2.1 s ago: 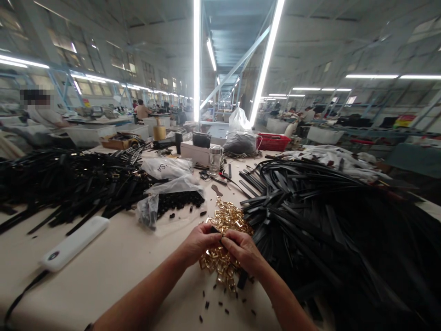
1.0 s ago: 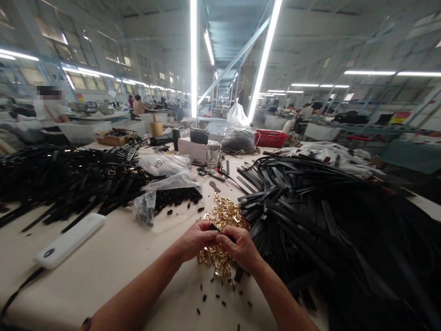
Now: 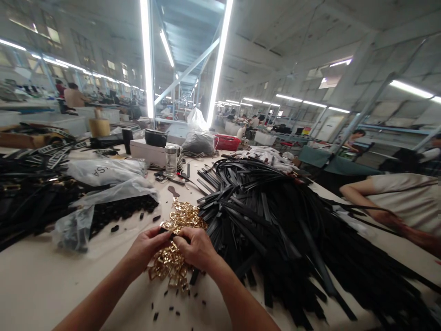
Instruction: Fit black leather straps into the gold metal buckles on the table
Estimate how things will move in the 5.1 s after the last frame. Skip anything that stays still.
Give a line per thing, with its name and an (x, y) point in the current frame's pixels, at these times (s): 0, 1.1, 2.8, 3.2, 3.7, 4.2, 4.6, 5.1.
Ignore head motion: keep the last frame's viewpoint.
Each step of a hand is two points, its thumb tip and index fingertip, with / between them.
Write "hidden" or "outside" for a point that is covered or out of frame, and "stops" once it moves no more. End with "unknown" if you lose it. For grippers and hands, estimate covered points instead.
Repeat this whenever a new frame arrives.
black leather strap with gold buckle: (172, 236) (176, 236) (173, 230) (177, 227) (180, 221) (181, 218) (188, 210) (181, 214)
left hand: (176, 234)/(177, 232) (175, 235)/(175, 232) (171, 234)/(170, 232) (177, 236)/(174, 238) (176, 234)/(175, 235) (178, 234)/(178, 235) (168, 226)/(169, 224) (151, 242)/(153, 240)
right hand: (179, 238)/(181, 248) (173, 240)/(176, 246) (173, 239)/(172, 230) (175, 235)/(171, 224) (172, 238)/(170, 223) (176, 229)/(170, 226) (185, 223)/(180, 224) (180, 227)/(180, 235)

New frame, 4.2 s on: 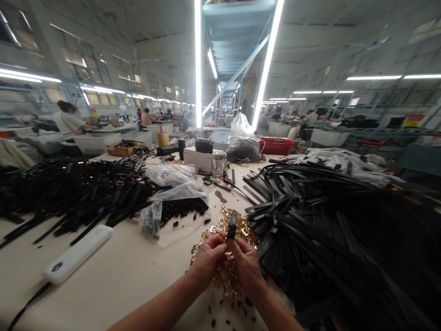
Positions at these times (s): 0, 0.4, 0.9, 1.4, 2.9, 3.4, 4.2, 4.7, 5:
black leather strap with gold buckle: (232, 228) (240, 221) (232, 223) (230, 222) (224, 230) (222, 236) (224, 248) (222, 242) (225, 245)
left hand: (230, 244)/(229, 244) (220, 233)/(220, 232) (203, 245)/(204, 243) (184, 228)/(186, 225) (220, 235)/(217, 236) (224, 247)/(222, 240) (222, 249)/(223, 248) (223, 247)/(222, 245) (224, 248)/(224, 243)
right hand: (229, 239)/(222, 234) (237, 234)/(231, 234) (233, 237)/(232, 246) (232, 239)/(231, 247) (225, 244)/(224, 253) (227, 249)/(231, 262) (227, 256)/(233, 268) (228, 255)/(232, 267) (227, 252)/(232, 265)

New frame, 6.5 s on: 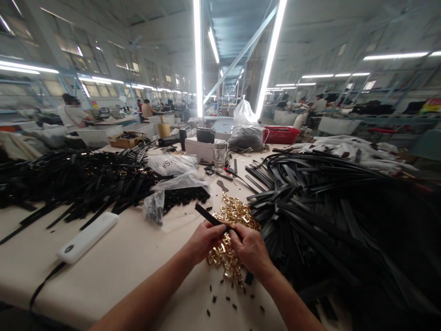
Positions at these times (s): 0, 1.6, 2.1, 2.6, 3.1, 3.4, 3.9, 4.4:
black leather strap: hidden hidden hidden (291, 211) (259, 211) (233, 228) (234, 231) (235, 234)
left hand: (226, 227)/(228, 225) (125, 171)/(127, 172) (205, 206)/(202, 197) (217, 219)/(214, 208) (221, 220)/(220, 213) (218, 218)/(218, 218) (220, 221)/(221, 217) (226, 231)/(227, 230)
right hand: (231, 231)/(231, 240) (236, 227)/(233, 223) (243, 223)/(239, 222) (300, 217)/(304, 208) (266, 216)/(263, 211) (234, 231)/(232, 226) (231, 231)/(229, 227) (232, 234)/(232, 236)

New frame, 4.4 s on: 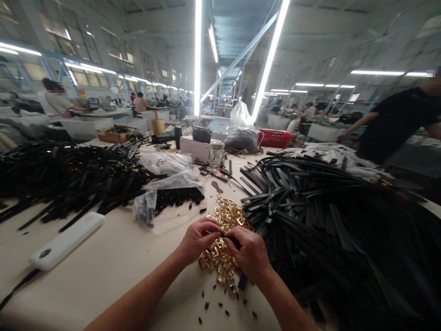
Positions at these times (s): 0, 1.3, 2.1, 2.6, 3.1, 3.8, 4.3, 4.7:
black leather strap: (230, 238) (226, 235) (230, 231) (230, 232) (227, 232) (226, 231) (232, 233) (234, 230)
left hand: (222, 235)/(223, 233) (218, 226)/(218, 239) (211, 221)/(215, 227) (207, 214)/(209, 213) (208, 221)/(210, 224) (214, 223)/(215, 227) (205, 213)/(206, 219) (192, 206)/(189, 208)
right hand: (227, 238)/(227, 240) (233, 231)/(235, 245) (230, 234)/(229, 231) (231, 235)/(228, 231) (229, 238)/(231, 218) (224, 234)/(222, 227) (230, 233)/(230, 236) (234, 231)/(234, 234)

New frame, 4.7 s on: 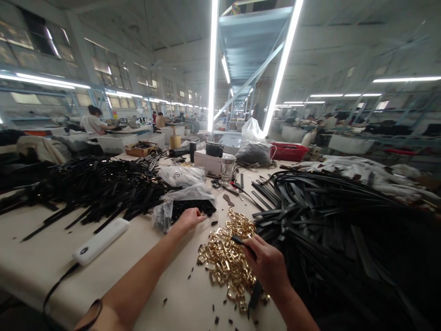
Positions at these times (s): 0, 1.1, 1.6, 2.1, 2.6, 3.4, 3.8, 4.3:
black leather strap: (244, 245) (241, 245) (241, 249) (239, 253) (241, 249) (240, 252) (243, 254) (245, 244)
left hand: (204, 219)/(201, 220) (230, 237)/(228, 237) (231, 244)/(229, 238) (229, 243)/(228, 244) (234, 247)/(234, 244) (236, 247)/(231, 247) (235, 249)/(229, 249) (210, 235)/(211, 235)
right hand: (244, 246)/(244, 249) (242, 246)/(241, 248) (240, 249)/(240, 252) (235, 254)/(234, 255) (238, 250)/(236, 249) (239, 255)/(237, 250) (241, 254)/(239, 255) (248, 245)/(249, 251)

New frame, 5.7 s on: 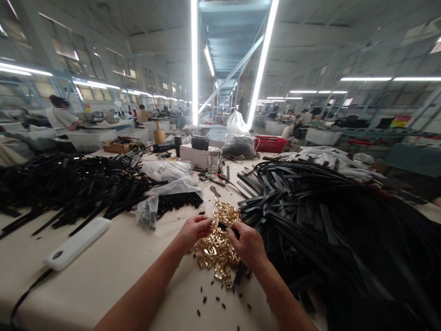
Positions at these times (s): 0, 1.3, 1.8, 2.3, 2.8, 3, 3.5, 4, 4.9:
black leather strap: (229, 229) (224, 231) (221, 232) (221, 231) (218, 232) (217, 229) (218, 230) (218, 230) (215, 227)
gold metal buckle: (211, 222) (220, 227) (217, 229) (220, 231) (216, 231) (219, 231) stops
left hand: (212, 220)/(211, 223) (221, 231)/(221, 226) (216, 226)/(215, 223) (221, 232)/(219, 228) (216, 226)/(215, 226) (221, 230)/(221, 226) (221, 233)/(221, 231) (216, 225)/(214, 224) (217, 227)/(218, 224)
right hand: (230, 229)/(232, 236) (223, 231)/(222, 237) (224, 239)/(221, 241) (223, 236)/(223, 242) (222, 239)/(220, 244) (219, 235)/(219, 244) (222, 234)/(227, 247) stops

